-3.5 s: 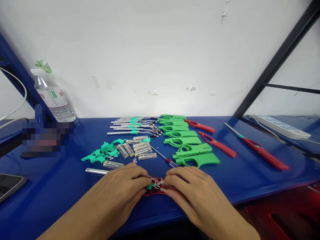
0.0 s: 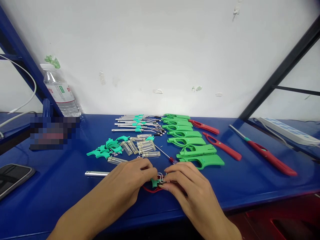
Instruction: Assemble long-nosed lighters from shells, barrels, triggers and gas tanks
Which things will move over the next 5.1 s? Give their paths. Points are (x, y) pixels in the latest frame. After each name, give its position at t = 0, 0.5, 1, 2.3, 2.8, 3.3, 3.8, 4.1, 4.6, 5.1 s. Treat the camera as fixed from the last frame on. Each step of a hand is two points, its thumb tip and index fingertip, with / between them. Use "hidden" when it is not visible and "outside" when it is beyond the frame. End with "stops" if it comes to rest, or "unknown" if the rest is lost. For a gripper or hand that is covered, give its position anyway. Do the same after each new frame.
left hand: (137, 175)/(151, 185) (141, 175)/(154, 183) (142, 175)/(155, 183) (141, 175)/(156, 185) (141, 176)/(155, 185) (142, 176)/(156, 185) (142, 173)/(157, 181) (141, 172)/(159, 179) stops

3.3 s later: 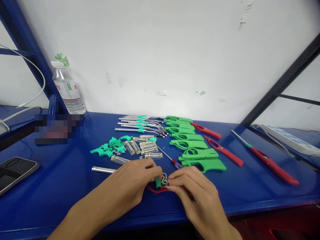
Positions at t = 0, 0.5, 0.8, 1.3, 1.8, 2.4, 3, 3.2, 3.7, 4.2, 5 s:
left hand: (144, 176)/(157, 186) (145, 173)/(159, 182) (143, 172)/(161, 180) (144, 170)/(163, 179) (145, 171)/(162, 180) (150, 171)/(164, 180) (147, 173)/(164, 185) (147, 173)/(166, 183) (147, 174)/(167, 182) (152, 176)/(162, 186) (154, 183)/(161, 188)

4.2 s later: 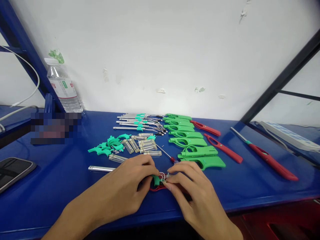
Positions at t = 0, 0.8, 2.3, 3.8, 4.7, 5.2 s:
left hand: (150, 174)/(161, 184) (152, 181)/(160, 186) (151, 183)/(162, 188) (152, 181)/(160, 185) stops
right hand: (170, 180)/(167, 185) (171, 185)/(163, 185) (169, 184)/(165, 186) (169, 182)/(164, 183) (165, 183)/(164, 186) (177, 180)/(172, 179)

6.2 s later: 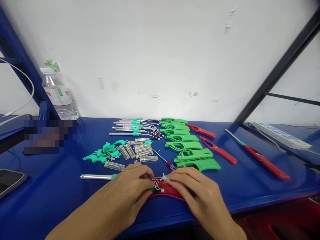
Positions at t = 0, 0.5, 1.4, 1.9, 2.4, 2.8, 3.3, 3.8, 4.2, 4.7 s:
open red lighter body with metal barrel, green trigger and gas tank: (160, 187) (159, 187) (160, 187) (160, 187) (160, 188) (158, 187) (151, 190) stops
red lighter shell cover half: (219, 151) (219, 151) (219, 151) (219, 151) (219, 151) (221, 151) (165, 190) (159, 182) stops
left hand: (147, 187)/(157, 193) (148, 186)/(158, 191) (147, 186)/(161, 190) (148, 184)/(161, 194) (145, 187)/(161, 185) (145, 186)/(159, 181) (120, 170)/(137, 153) (123, 174)/(128, 183) (122, 176)/(129, 183) (124, 173)/(125, 187)
right hand: (175, 180)/(166, 180) (172, 184)/(164, 184) (171, 185)/(159, 183) (170, 186)/(160, 185) (233, 153)/(231, 149) (225, 155)/(224, 152) (191, 201)/(184, 186) (177, 191)/(172, 181) (172, 192)/(164, 183) (172, 192)/(165, 183)

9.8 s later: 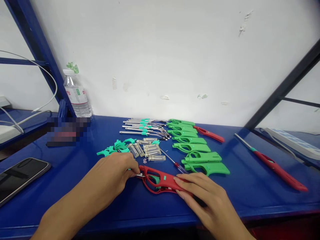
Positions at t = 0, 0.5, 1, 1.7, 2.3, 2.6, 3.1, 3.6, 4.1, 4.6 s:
left hand: (130, 169)/(138, 177) (131, 171)/(137, 180) (138, 169)/(145, 175) stops
right hand: (182, 191)/(174, 182) (183, 191)/(175, 182) (186, 190)/(178, 180) (185, 187)/(180, 177) stops

